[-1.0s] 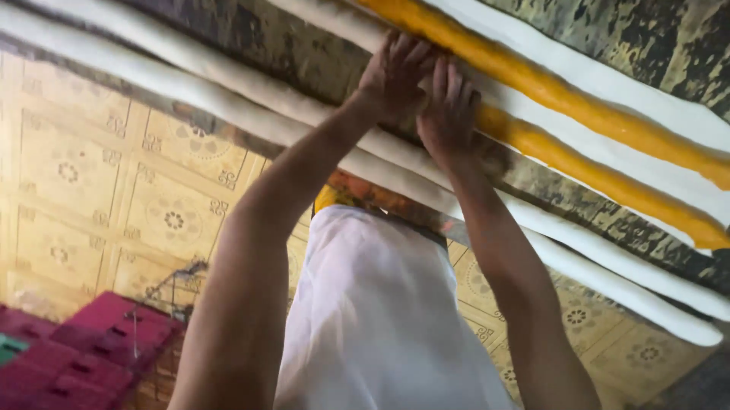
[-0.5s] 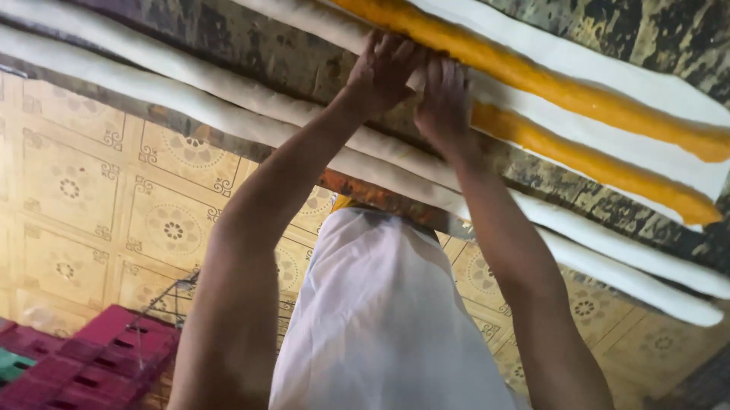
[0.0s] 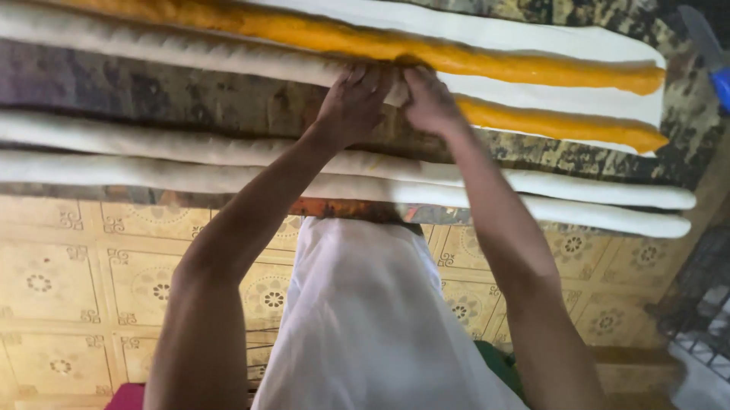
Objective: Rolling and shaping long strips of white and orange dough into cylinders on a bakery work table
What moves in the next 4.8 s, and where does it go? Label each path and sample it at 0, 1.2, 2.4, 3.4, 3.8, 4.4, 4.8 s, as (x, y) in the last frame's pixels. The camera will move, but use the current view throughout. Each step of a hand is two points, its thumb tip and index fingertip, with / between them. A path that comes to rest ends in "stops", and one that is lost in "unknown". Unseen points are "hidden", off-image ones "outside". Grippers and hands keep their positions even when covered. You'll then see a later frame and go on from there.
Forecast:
white dough strip with orange filling: (314, 71) (390, 84) (441, 90) (451, 92) (486, 95) (524, 103) (502, 98)
left hand: (381, 111)/(396, 66) (468, 120)/(477, 90) (503, 130)/(520, 90) (532, 129)/(552, 94) (549, 136)/(566, 95) (590, 141)/(613, 101) (592, 137)/(615, 98)
right hand: (408, 113)/(404, 73) (467, 116)/(472, 83) (515, 118)/(526, 99) (568, 123)/(567, 101) (587, 124)/(588, 104) (604, 129)/(616, 110) (615, 135)/(626, 108)

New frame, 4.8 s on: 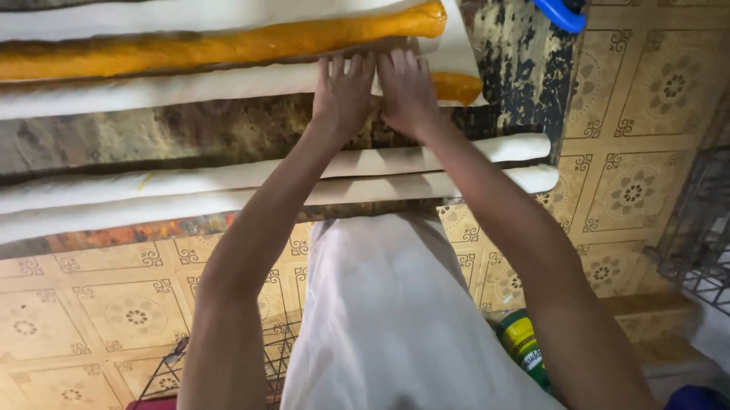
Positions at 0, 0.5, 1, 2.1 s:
white dough strip with orange filling: (217, 85) (244, 78) (313, 72) (315, 65)
left hand: (375, 101)/(374, 51) (402, 96)/(409, 48) (439, 89)/(445, 42) (462, 89)/(466, 43)
right hand: (390, 94)/(382, 61) (418, 72)/(409, 53) (462, 71)/(457, 43) (556, 47)/(559, 50)

